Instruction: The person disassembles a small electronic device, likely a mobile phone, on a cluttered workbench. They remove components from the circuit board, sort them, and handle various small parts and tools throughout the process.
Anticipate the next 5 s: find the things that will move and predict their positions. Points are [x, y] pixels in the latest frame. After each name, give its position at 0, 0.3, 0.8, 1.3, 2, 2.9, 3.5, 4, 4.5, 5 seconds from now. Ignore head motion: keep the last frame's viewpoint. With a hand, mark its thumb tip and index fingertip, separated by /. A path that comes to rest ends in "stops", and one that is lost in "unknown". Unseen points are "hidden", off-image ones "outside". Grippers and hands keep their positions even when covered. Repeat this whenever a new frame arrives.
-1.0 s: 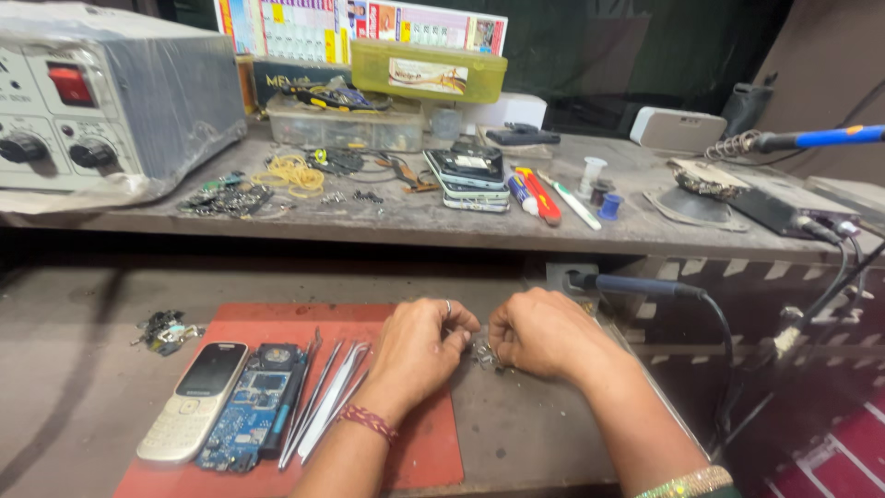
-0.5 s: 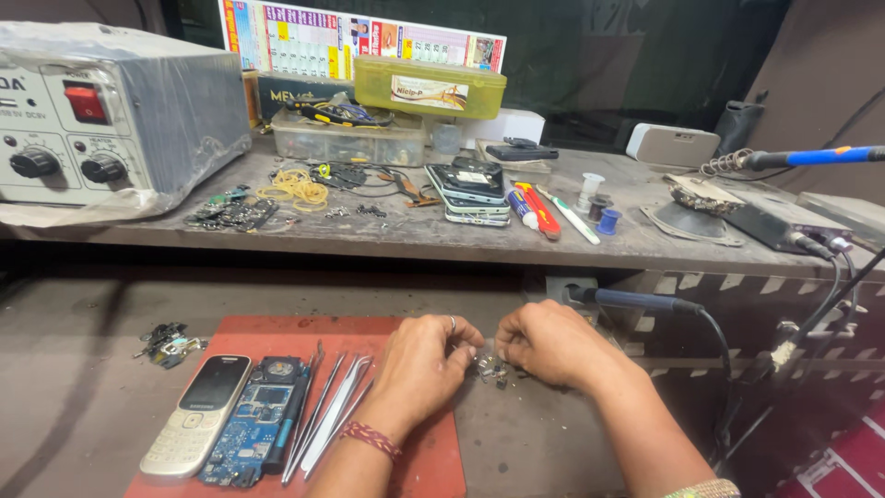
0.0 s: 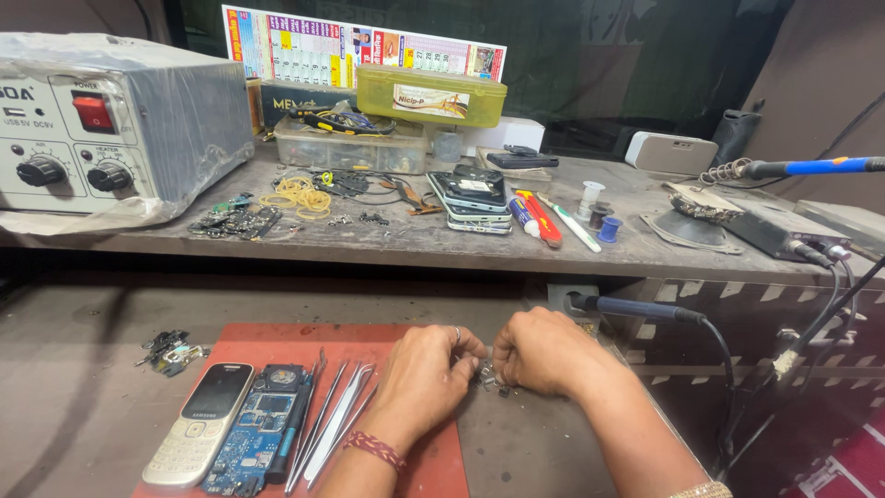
right hand: [517, 370]/[509, 370] [512, 375]/[509, 371] [503, 358]/[500, 355] [512, 367]/[501, 360] [499, 351]/[496, 342] [505, 371]/[501, 368] [501, 361]/[497, 352] [500, 354]/[495, 340] [491, 352]/[488, 341] [508, 352]/[492, 332]

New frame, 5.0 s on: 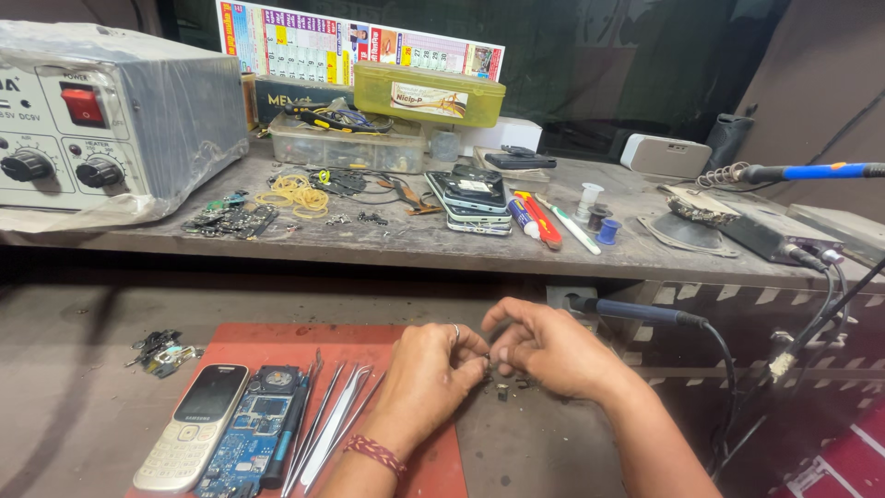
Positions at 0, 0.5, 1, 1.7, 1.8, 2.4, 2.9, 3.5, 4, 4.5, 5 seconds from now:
left hand: [477, 365]/[479, 353] [474, 360]/[474, 350] [473, 358]/[474, 348] [471, 360]/[471, 350] [471, 360]/[470, 351] [473, 356]/[470, 344] [458, 289]/[460, 278] [246, 162]/[245, 153] [290, 186]/[290, 174] [289, 180]/[286, 171] [234, 193]/[239, 181]
right hand: [507, 354]/[491, 334] [560, 379]/[537, 367] [526, 370]/[516, 362] [525, 386]/[512, 384] [520, 389]/[506, 377] [527, 367]/[525, 361] [495, 287]/[495, 273] [350, 204]/[356, 199] [386, 216]/[388, 213] [387, 216]/[390, 211] [339, 202]/[328, 204]

